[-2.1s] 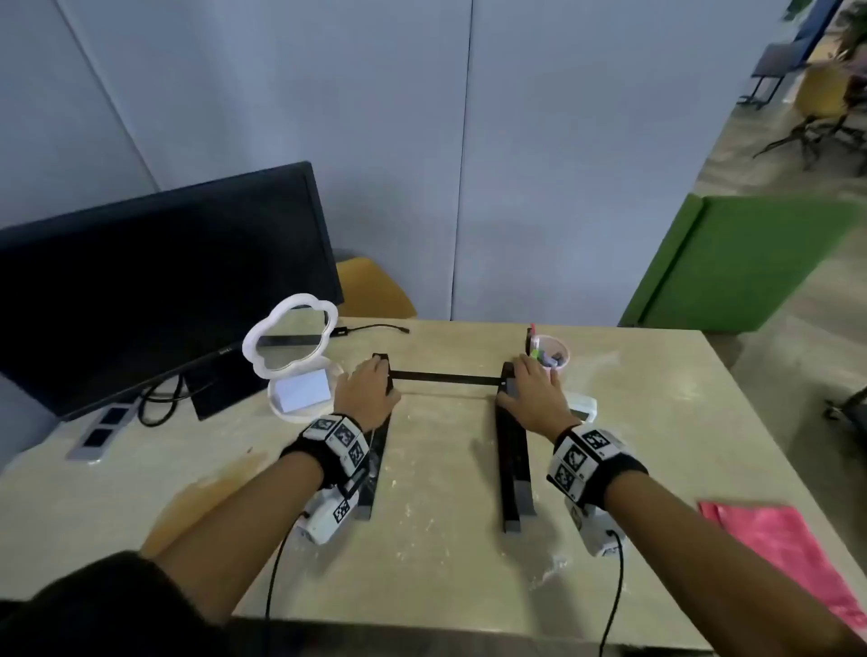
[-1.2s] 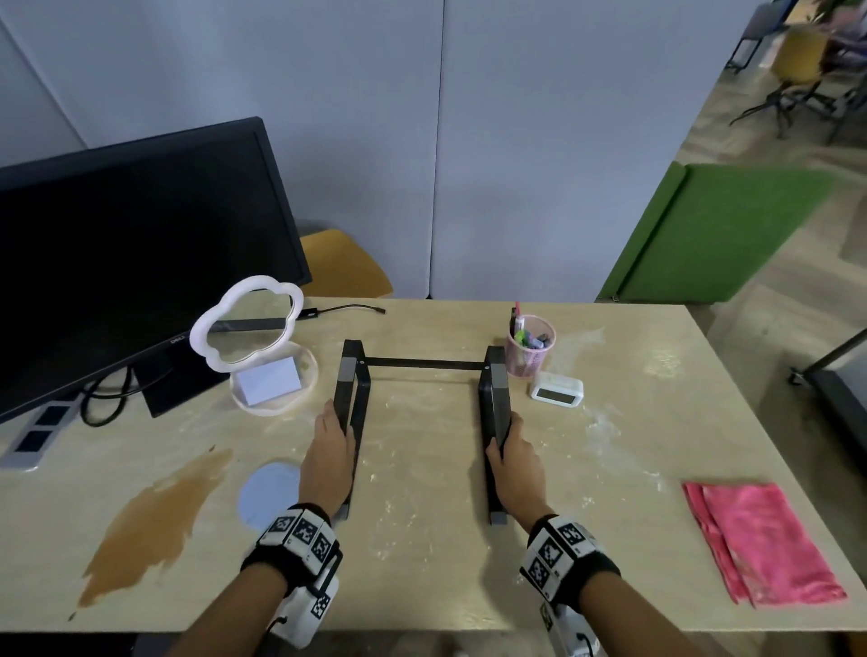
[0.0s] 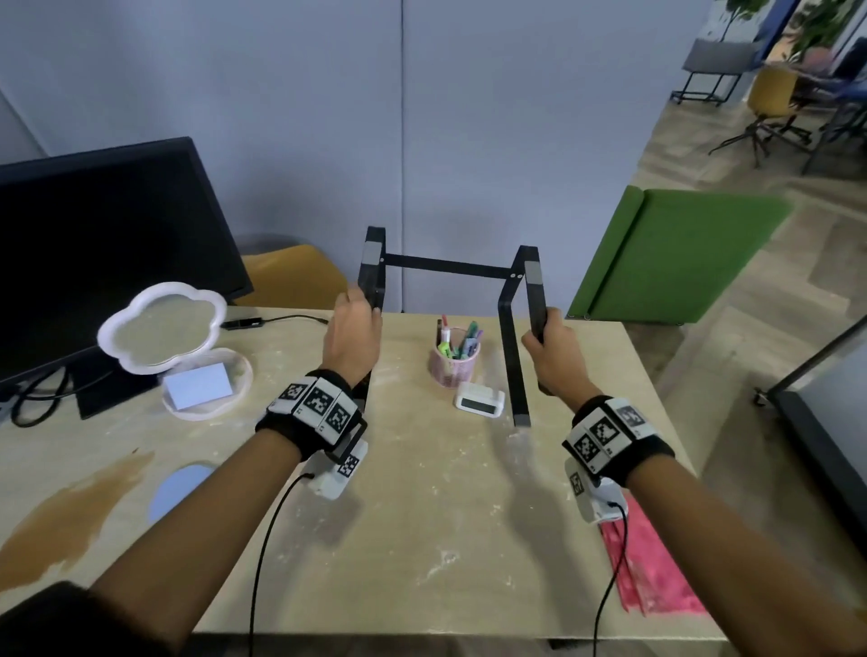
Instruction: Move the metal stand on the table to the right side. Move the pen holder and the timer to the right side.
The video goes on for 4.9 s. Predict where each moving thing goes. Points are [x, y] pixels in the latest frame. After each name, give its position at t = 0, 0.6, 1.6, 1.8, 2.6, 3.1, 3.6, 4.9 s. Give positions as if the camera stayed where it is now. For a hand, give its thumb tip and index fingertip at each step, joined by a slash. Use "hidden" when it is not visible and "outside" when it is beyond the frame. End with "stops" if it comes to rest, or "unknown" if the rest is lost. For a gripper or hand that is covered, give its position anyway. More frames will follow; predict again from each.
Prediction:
black metal stand: [450, 298] [596, 312] [584, 363] stops
pink pen holder: [454, 359] [454, 359] [454, 359] [454, 359] [452, 356] [455, 357] [512, 425] [600, 404]
left hand: [373, 306]/[359, 287] [558, 308]/[541, 282] [546, 365]/[532, 338] [533, 376]/[529, 366] [424, 451]/[399, 407] [423, 451]/[397, 408] [422, 450]/[407, 412] [483, 435]/[466, 398]
right hand: [529, 333]/[536, 327] [697, 348]/[708, 340] [662, 384]/[673, 381] [641, 361]/[668, 352] [432, 360]/[477, 322] [435, 364]/[477, 325] [491, 439]/[541, 395] [587, 449]/[614, 426]

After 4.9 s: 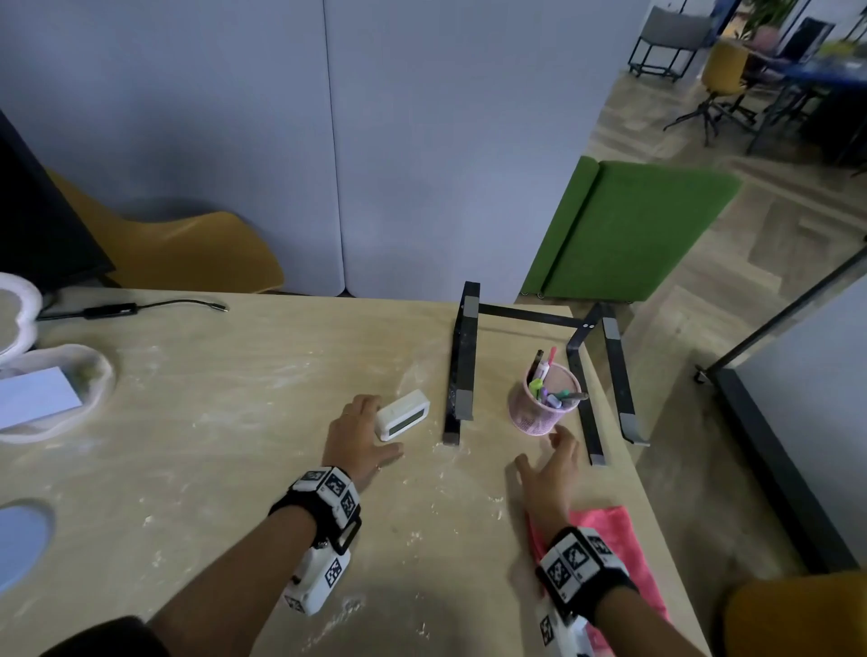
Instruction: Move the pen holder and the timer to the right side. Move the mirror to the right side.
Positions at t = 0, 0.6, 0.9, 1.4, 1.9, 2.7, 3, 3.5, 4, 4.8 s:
white digital timer: [402, 415] [462, 466] [497, 459] [557, 445] [566, 445] stops
flower-shaped mirror with tray base: [30, 359] [30, 359] [30, 359] [30, 359] [30, 359] outside outside [1, 326] [157, 297] [342, 340]
left hand: [401, 449]/[384, 404] [457, 472]/[459, 450] [457, 479]/[456, 436] [388, 460]/[372, 418] [299, 467]/[302, 448] [10, 370]/outside [25, 349]/[9, 343] [19, 341]/[14, 347] [156, 286]/[178, 316] [306, 333]/[326, 335]
right hand: [522, 460]/[553, 433] [455, 485]/[464, 446] [494, 470]/[504, 461] [560, 457]/[568, 444] [492, 482]/[493, 462] [276, 504]/[284, 472] [269, 509]/[275, 471] [267, 496]/[272, 465] [221, 339]/[213, 330] [337, 343]/[333, 340]

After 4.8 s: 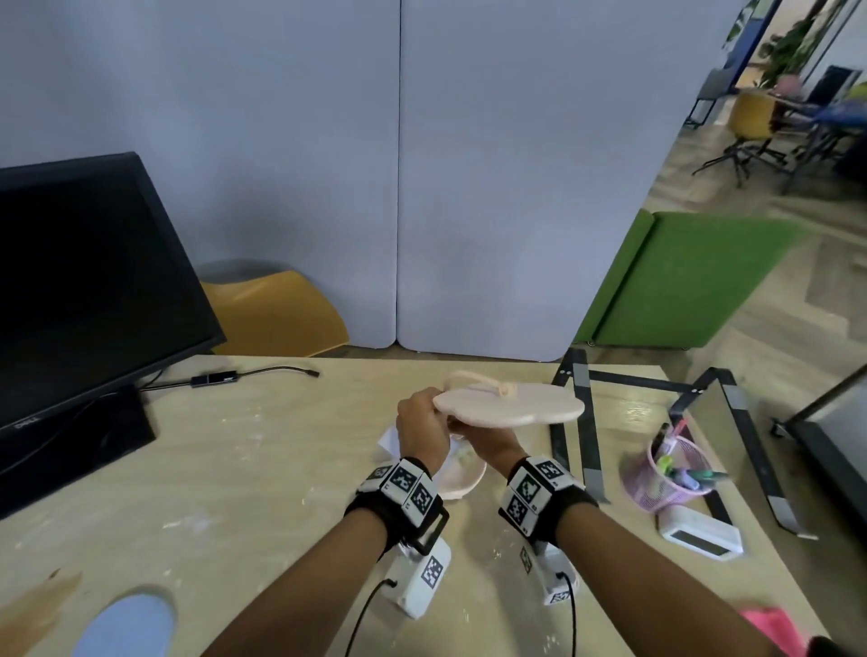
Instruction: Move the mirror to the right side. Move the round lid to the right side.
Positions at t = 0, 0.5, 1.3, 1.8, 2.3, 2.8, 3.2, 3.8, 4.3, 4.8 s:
flower-shaped mirror with tray base: [485, 423] [519, 364] [511, 356] [510, 356] [504, 359] stops
round light-blue lid: [127, 629] [127, 629] [127, 629] [127, 629] [127, 629] [146, 629] [195, 618] [490, 558] [639, 555] [647, 541]
left hand: [432, 409]/[449, 410] [455, 409]/[445, 398] [421, 556]/[417, 518] [430, 545]/[415, 531] [277, 596]/[271, 557] [183, 645]/[117, 604] [204, 584]/[190, 588] [477, 565]/[457, 525] [488, 580]/[480, 542] [490, 591]/[481, 544]
right hand: [454, 417]/[452, 414] [489, 366]/[486, 369] [507, 364]/[497, 363] [506, 379]/[503, 350] [419, 509]/[424, 464] [361, 606]/[372, 547] [347, 582]/[363, 537] [503, 549]/[515, 535] [663, 558]/[674, 544] [685, 563]/[668, 540]

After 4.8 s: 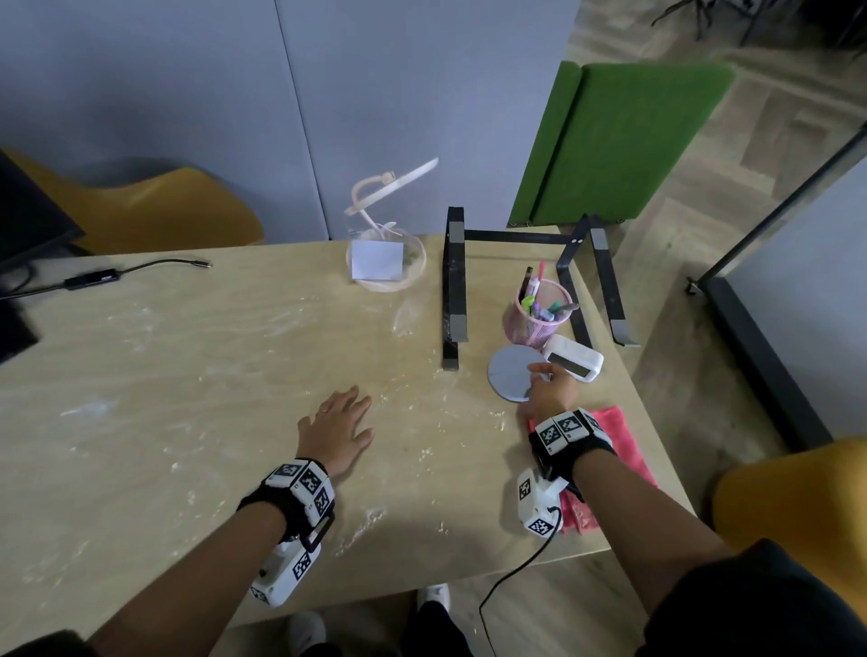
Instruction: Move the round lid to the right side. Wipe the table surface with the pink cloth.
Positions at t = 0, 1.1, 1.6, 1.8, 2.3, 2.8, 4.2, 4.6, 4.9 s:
pink cloth: [612, 447] [584, 460] [583, 461] [577, 462] [405, 464] [404, 503] [489, 422] [440, 406] [468, 389]
left hand: [373, 425]/[368, 392] [445, 483]/[452, 453] [385, 468]/[399, 450] [291, 461]/[310, 449] [303, 525]/[314, 488] [356, 516]/[354, 467] [280, 431]/[266, 391] [285, 434]/[267, 391] [286, 430]/[286, 391]
right hand: [542, 384]/[532, 369] [600, 460]/[642, 445] [601, 457]/[616, 461] [599, 460]/[604, 462] [392, 459]/[411, 449] [416, 490]/[432, 457] [449, 411]/[474, 388] [400, 398]/[414, 378] [461, 368]/[456, 366]

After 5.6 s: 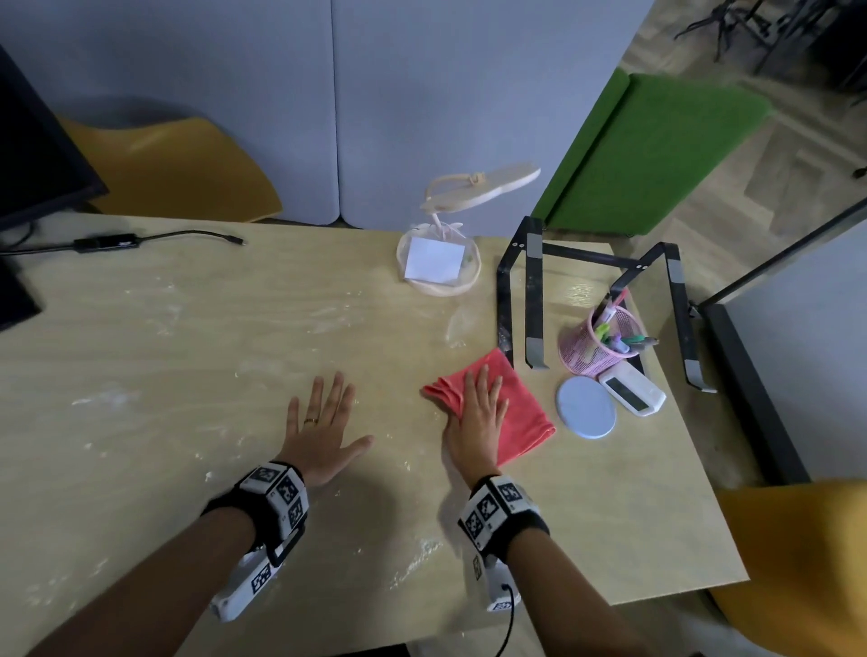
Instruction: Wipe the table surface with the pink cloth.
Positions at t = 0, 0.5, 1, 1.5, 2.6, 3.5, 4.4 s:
pink cloth: [489, 406] [496, 388] [493, 422] [554, 412] [544, 421] [511, 440] [466, 407]
left hand: [372, 436]/[345, 383] [365, 423]/[345, 372] [363, 414]/[343, 371] [367, 417]/[344, 372] [371, 423]/[345, 376] [364, 427]/[347, 376] [366, 412]/[348, 375]
right hand: [461, 412]/[477, 368] [493, 398]/[508, 356] [521, 448]/[503, 410] [535, 446]/[533, 413] [518, 437]/[524, 381] [486, 442]/[491, 397] [439, 403]/[473, 376]

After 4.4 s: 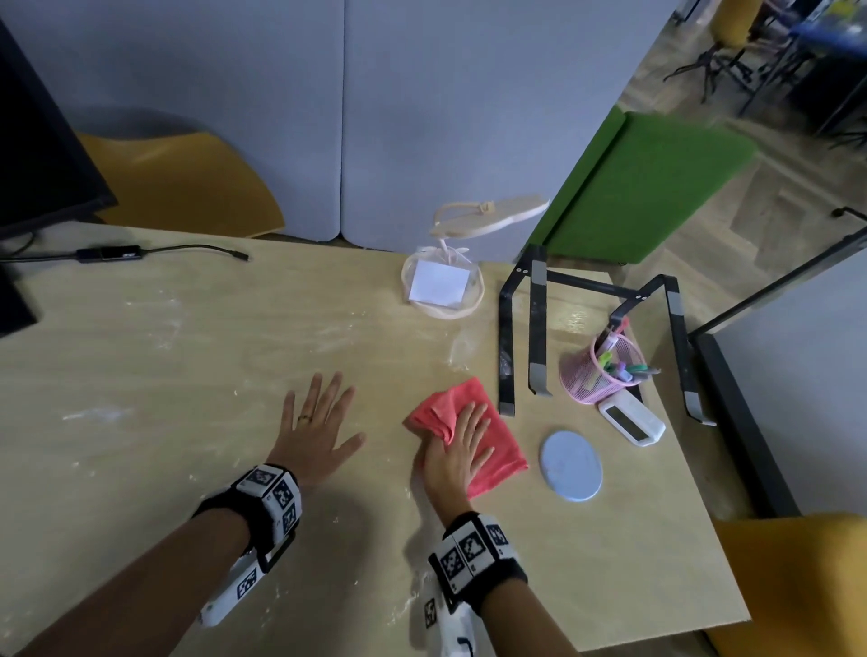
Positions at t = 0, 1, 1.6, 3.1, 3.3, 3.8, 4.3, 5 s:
pink cloth: [469, 433] [465, 344] [436, 380] [449, 365] [464, 345] [419, 399] [457, 504] [521, 594]
left hand: [368, 437]/[349, 397] [360, 424]/[351, 381] [357, 419]/[344, 381] [355, 412]/[344, 378] [356, 413]/[350, 378] [361, 413]/[352, 381] [364, 451]/[357, 403] [371, 602]/[358, 507]
right hand: [442, 429]/[476, 402] [432, 338]/[456, 317] [439, 379]/[418, 385] [467, 377]/[470, 339] [465, 341]/[466, 315] [399, 420]/[384, 387] [463, 506]/[439, 484] [493, 621]/[511, 545]

